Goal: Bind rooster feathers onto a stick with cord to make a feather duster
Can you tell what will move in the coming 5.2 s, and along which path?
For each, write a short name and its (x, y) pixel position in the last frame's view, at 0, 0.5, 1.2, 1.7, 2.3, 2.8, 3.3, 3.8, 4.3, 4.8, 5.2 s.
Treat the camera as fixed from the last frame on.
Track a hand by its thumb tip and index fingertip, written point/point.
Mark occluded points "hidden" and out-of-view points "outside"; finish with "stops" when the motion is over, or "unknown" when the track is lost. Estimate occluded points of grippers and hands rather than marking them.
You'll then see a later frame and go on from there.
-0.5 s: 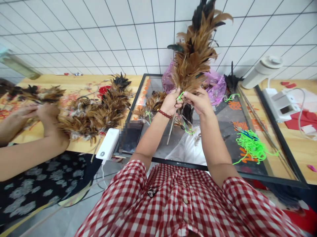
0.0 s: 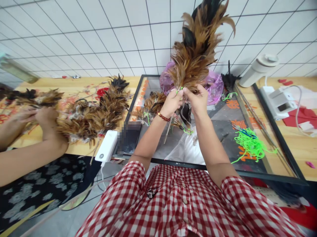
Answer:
feather duster on a stick: (195, 53) (182, 48) (225, 82) (211, 96) (180, 39) (176, 44) (175, 47) (153, 42) (159, 45) (179, 48) (191, 52)
pale pink binding cord: (182, 115) (182, 93) (217, 129) (254, 109) (185, 99) (178, 91) (182, 91) (168, 101) (171, 105) (175, 110) (178, 114)
small brown feather tuft: hidden hidden hidden hidden hidden hidden hidden hidden (179, 90) (186, 85) (187, 81)
left hand: (188, 87)/(181, 94) (175, 87)/(171, 91) (188, 103)/(189, 95) (176, 104)/(174, 106) (170, 78)/(165, 89) (168, 78)/(167, 90) (169, 77)/(171, 87) (152, 71)/(156, 81) (160, 78)/(161, 85) (172, 78)/(171, 90) (183, 84)/(178, 90)
right hand: (183, 84)/(186, 86) (182, 95)/(184, 101) (181, 85)/(185, 85) unknown

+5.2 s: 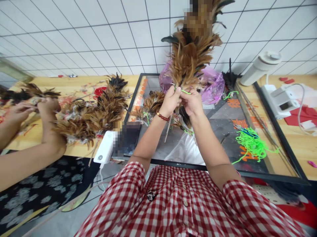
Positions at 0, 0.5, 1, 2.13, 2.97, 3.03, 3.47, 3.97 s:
feather duster on a stick: (192, 50) (187, 43) (211, 53) (206, 105) (173, 42) (171, 44) (155, 48) (162, 51)
pale pink binding cord: (179, 115) (182, 120) hidden (256, 110) (174, 89) (174, 88) (169, 97) (176, 94)
left hand: (184, 83)/(179, 89) (181, 81)/(175, 90) (180, 95)/(182, 94) (172, 107)/(171, 108) (164, 77)/(166, 86) (163, 77)/(166, 84) (158, 76)/(162, 84) (162, 77)/(166, 87)
right hand: (175, 90)/(184, 93) (177, 99)/(178, 96) (187, 86)/(185, 88) (239, 94)/(235, 97) (172, 86)/(178, 95) (174, 86)/(179, 94) (176, 106)/(177, 108) (175, 109)/(180, 110)

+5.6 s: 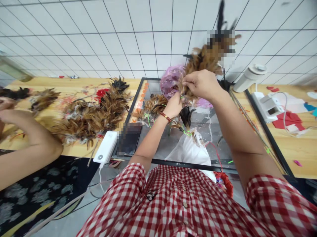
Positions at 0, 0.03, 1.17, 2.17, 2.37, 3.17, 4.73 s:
feather duster on a stick: (204, 61) (211, 62) (202, 74) (171, 48) (168, 51) (171, 50) (209, 52)
pale pink binding cord: (210, 125) (210, 125) (209, 108) (182, 91) (181, 95) (180, 108) (214, 129)
left hand: (182, 99)/(183, 98) (183, 100)/(185, 99) (172, 95)/(169, 91) (168, 81)/(168, 89) (166, 79)/(168, 88) (169, 79)/(171, 88) (184, 98)/(183, 98)
right hand: (185, 83)/(183, 85) (185, 83)/(183, 85) (220, 115)/(222, 115) (186, 88)/(189, 94) (187, 97)/(189, 102) (188, 115)/(192, 115) (186, 88)/(185, 90)

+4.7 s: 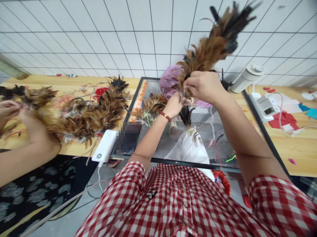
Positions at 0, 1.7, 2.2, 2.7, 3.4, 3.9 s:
feather duster on a stick: (208, 53) (154, 54) (151, 47) (155, 50) (154, 50) (168, 54)
pale pink binding cord: (213, 128) (175, 110) (172, 110) (176, 107) (170, 104) (183, 93)
small brown feather tuft: hidden hidden hidden hidden (179, 105) (198, 87)
left hand: (184, 98)/(183, 98) (159, 76)/(157, 89) (160, 81)/(156, 86) (161, 76)/(157, 87) (158, 75)/(156, 87) (170, 81)/(165, 91)

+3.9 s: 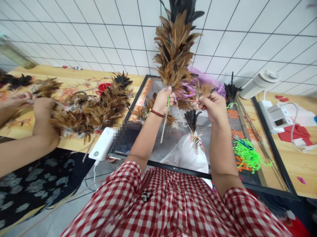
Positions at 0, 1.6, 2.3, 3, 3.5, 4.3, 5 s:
feather duster on a stick: (175, 53) hidden (226, 78) (215, 104) (216, 53) (168, 41) (182, 54)
pale pink binding cord: (188, 95) (193, 122) (211, 132) (241, 113) (209, 110) (173, 118) (179, 127)
small brown feather tuft: hidden hidden hidden hidden hidden (186, 105) (190, 85)
right hand: (196, 98)/(200, 102) (187, 101)/(183, 103) (191, 91)/(189, 93) (229, 92)/(230, 96) unknown

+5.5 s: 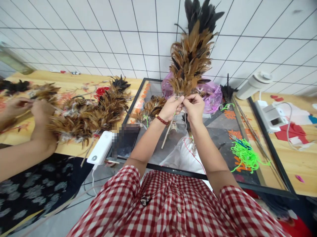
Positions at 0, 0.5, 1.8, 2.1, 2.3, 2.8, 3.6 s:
feather duster on a stick: (190, 61) (189, 65) (218, 105) (168, 37) (156, 44) (165, 51) (185, 51)
pale pink binding cord: (186, 138) (212, 135) (252, 182) (186, 110) (176, 116) (175, 122) (180, 130)
small brown feather tuft: hidden hidden hidden hidden hidden (184, 105) (185, 85)
left hand: (189, 93)/(181, 101) (181, 99)/(177, 100) (176, 111)/(172, 111) (165, 79)/(160, 91) (158, 76)/(160, 89) (165, 83)/(168, 91) (181, 89)/(177, 97)

